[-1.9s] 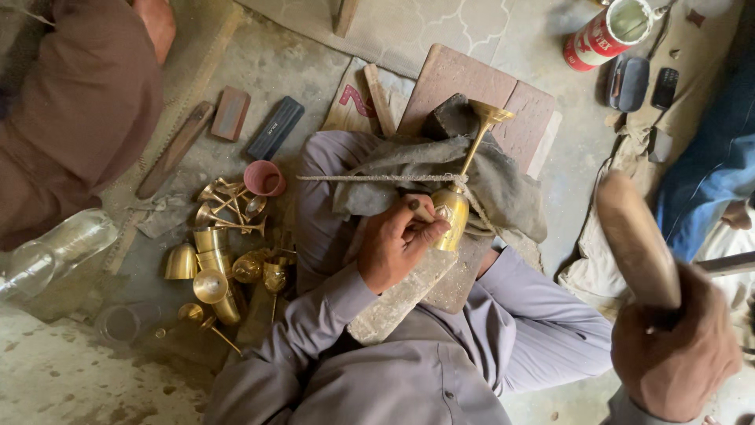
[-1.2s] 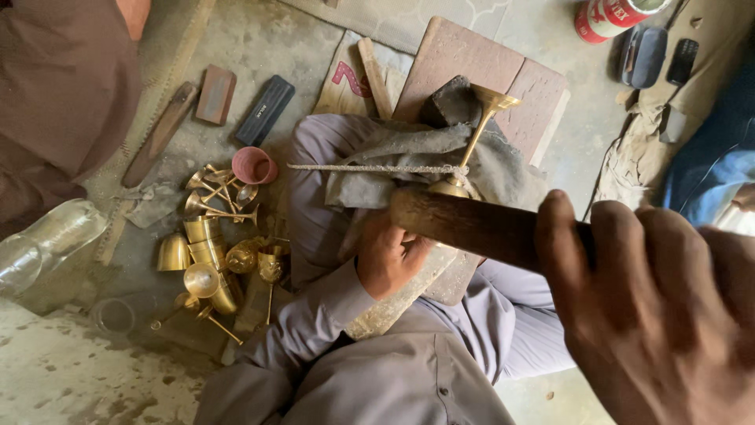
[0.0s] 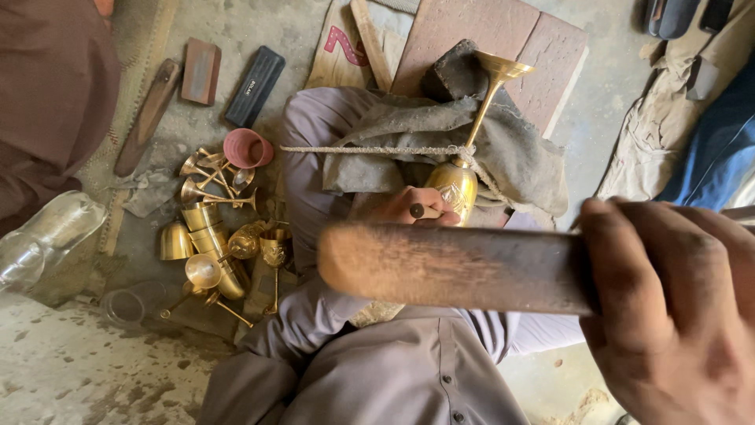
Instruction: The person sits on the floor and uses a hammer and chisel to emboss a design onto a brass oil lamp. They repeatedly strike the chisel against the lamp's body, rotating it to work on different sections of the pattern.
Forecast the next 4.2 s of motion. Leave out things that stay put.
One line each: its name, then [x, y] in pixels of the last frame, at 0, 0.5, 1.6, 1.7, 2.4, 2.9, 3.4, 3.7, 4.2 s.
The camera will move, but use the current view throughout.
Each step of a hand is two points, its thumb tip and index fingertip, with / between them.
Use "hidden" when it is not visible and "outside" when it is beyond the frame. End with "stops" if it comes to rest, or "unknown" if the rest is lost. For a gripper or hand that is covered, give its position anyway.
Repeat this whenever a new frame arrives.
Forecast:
flat wooden mallet stick: [472, 269] [495, 289] hidden hidden [502, 277] [618, 193] [476, 239] [488, 267] [511, 288]
small metal chisel: [425, 213] [413, 234] [370, 272] [371, 272] [403, 195] [432, 198] hidden hidden hidden
grey rectangular support bar: [377, 312] hidden [414, 276] stops
left hand: [446, 220]/[442, 209] [442, 233]/[442, 224] [400, 293]/[380, 260] [387, 282]/[383, 262] [430, 211]/[413, 185] [450, 211]/[444, 198] [424, 227]/[422, 207] [441, 244]/[446, 210] [445, 222]/[435, 203]
right hand: [600, 257]/[590, 193] [609, 277]/[614, 227] [420, 295]/[442, 239] [434, 295]/[448, 247] [483, 274]/[500, 264] [564, 260]/[609, 224] [561, 244]/[599, 204] [562, 239]/[599, 197] [565, 239]/[600, 193]

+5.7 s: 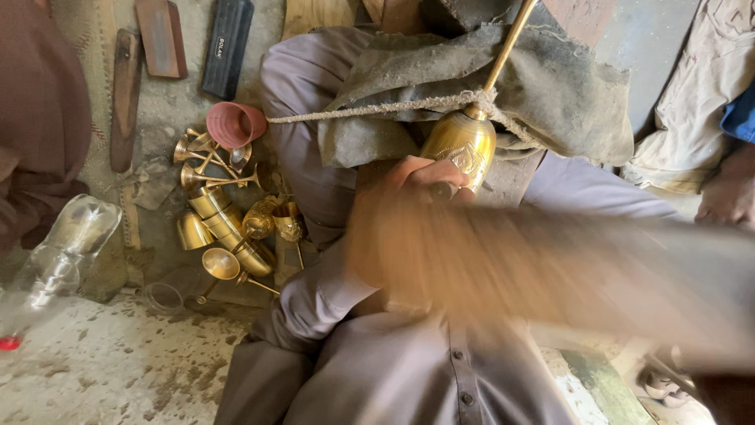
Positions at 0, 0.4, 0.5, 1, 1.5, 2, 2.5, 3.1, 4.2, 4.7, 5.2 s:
flat wooden mallet stick: hidden [598, 243] [612, 248] [735, 211] [664, 185] [534, 121] [597, 181] [700, 177] [681, 102] [640, 161] [727, 127]
small metal chisel: [441, 191] [431, 179] [415, 159] [489, 181] [461, 160] [411, 136] [417, 133] [489, 141] [498, 134] [492, 147] [506, 133]
left hand: [461, 197]/[456, 177] [449, 189]/[442, 166] [451, 180]/[441, 162] [487, 207]/[491, 165] [470, 184]/[465, 157] [427, 164]/[418, 142] [432, 158]/[418, 137] [498, 172]/[493, 136] [500, 170]/[493, 139] [499, 165]/[491, 132] [521, 163]/[521, 122]

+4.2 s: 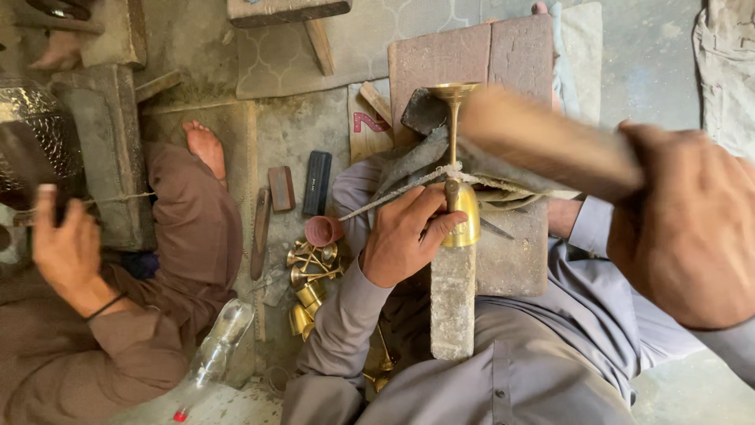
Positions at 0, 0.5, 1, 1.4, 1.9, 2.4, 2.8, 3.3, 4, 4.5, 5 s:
flat wooden mallet stick: [557, 144] [547, 188] [625, 148] [542, 142] [538, 152] [544, 174] [577, 80] [571, 173] [455, 213] [437, 249] [445, 289]
small metal chisel: [452, 195] [452, 204] [454, 192] [452, 190] [456, 196] [458, 190] [459, 184] hidden hidden [426, 233] [419, 227]
left hand: [462, 218]/[449, 199] [461, 214]/[449, 195] [472, 209]/[463, 183] [469, 207]/[458, 188] [470, 207]/[462, 186] [470, 207]/[461, 183] [471, 204]/[466, 185] [455, 200]/[446, 193] [453, 213]/[441, 207] [458, 214]/[441, 217] [462, 230]/[446, 225]
right hand: [634, 196]/[622, 135] [654, 220]/[622, 154] [686, 179]/[705, 115] [625, 156]/[629, 112] [628, 155]/[608, 106] [643, 177]/[617, 131] [600, 152]/[631, 112] [672, 188]/[663, 138] [531, 200]/[516, 142] [539, 230]/[507, 183] [550, 239]/[528, 195]

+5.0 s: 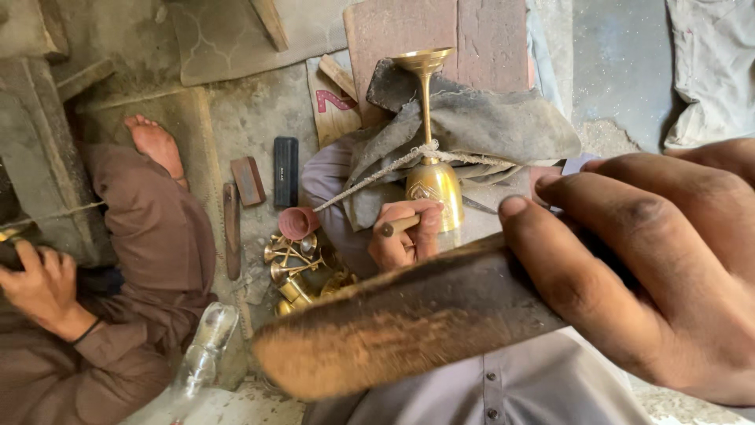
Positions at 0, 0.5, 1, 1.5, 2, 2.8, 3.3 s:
flat wooden mallet stick: [431, 309] [460, 236] [485, 239] [480, 237] [493, 241] [509, 254] hidden
small metal chisel: [401, 224] hidden hidden hidden hidden [423, 229] [342, 231]
left hand: [447, 224]/[430, 219] [451, 220]/[432, 218] [452, 221]/[438, 207] [447, 221]/[439, 210] [450, 220]/[436, 213] [449, 216]/[441, 217] [373, 224]/[355, 220]
right hand: [543, 243]/[515, 198] [561, 225]/[526, 177] [593, 224]/[560, 171] [609, 217]/[567, 164] [597, 232]/[585, 178] [606, 230]/[603, 174] unknown

